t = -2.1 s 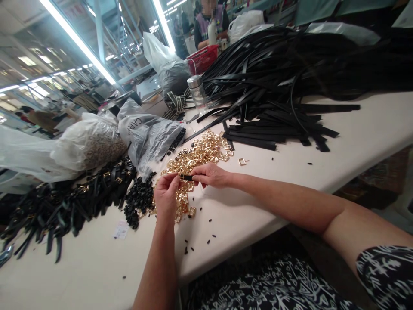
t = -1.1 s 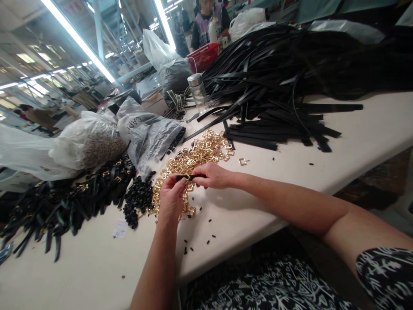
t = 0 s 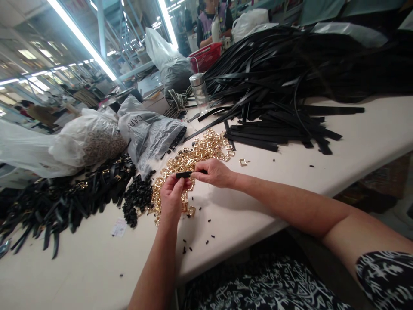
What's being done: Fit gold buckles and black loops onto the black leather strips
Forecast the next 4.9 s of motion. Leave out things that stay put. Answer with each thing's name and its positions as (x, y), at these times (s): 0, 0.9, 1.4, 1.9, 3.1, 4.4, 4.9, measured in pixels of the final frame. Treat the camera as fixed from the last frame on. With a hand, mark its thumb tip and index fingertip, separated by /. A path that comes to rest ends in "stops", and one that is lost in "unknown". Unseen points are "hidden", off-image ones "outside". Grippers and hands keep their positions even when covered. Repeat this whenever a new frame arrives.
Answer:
black leather strip: (190, 174) (199, 178) (190, 164) (177, 154) (181, 155) (179, 160) (180, 161)
gold buckle: hidden (196, 184) (189, 175) hidden hidden hidden hidden
small black loop: hidden hidden hidden hidden (144, 190) hidden (184, 171)
left hand: (184, 179)/(183, 176) (196, 184)/(194, 185) (190, 179)/(188, 177) (198, 179)/(199, 177) (145, 193)/(148, 191) (152, 194)/(156, 190) (185, 170)/(185, 168)
right hand: (193, 175)/(200, 178) (194, 169)/(195, 171) (189, 179)/(186, 175) (191, 170)/(191, 173) (194, 166)/(196, 169) (192, 171)/(194, 173) (191, 172)/(193, 173)

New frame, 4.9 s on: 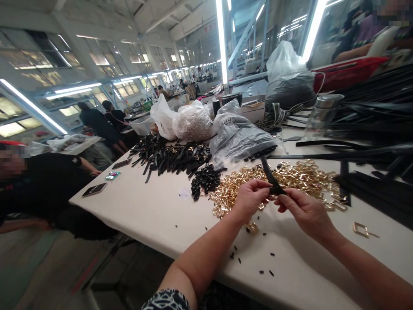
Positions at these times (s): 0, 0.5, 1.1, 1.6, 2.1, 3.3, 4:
black leather strip: (271, 177) (267, 175) (269, 182) (270, 185) (259, 184) (257, 188) (259, 184)
left hand: (276, 189)/(272, 187) (279, 191)/(275, 188) (278, 198)/(273, 192) (277, 198)/(275, 196) (275, 191)/(267, 189) (276, 196)/(274, 193) (276, 195)/(272, 191)
right hand: (281, 195)/(277, 196) (280, 196)/(277, 197) (277, 198)/(274, 202) (276, 197)/(272, 199) (280, 199)/(280, 200) (281, 203)/(282, 207) (280, 199)/(281, 204)

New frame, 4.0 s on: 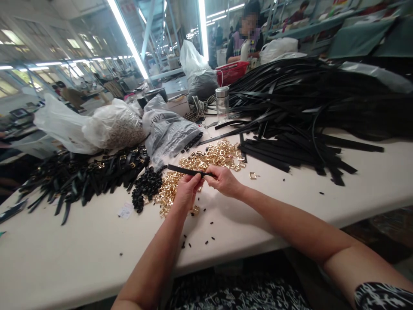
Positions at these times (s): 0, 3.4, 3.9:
black leather strip: hidden (251, 151) (192, 176)
left hand: (201, 175)/(200, 173) (196, 181)/(190, 171) (178, 172)/(180, 171)
right hand: (205, 177)/(207, 181) (257, 146)/(251, 149) (201, 173)/(203, 180)

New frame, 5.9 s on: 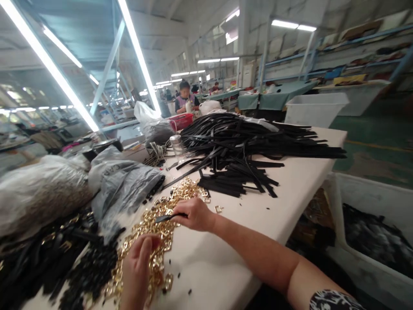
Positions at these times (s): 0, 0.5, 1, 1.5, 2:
black leather strip: (172, 216) (168, 229) (175, 218) (181, 207) (178, 214)
right hand: (170, 222)/(173, 220) (163, 237)/(161, 230) (172, 220)/(177, 222) (178, 210)/(181, 213) (174, 216)/(178, 216)

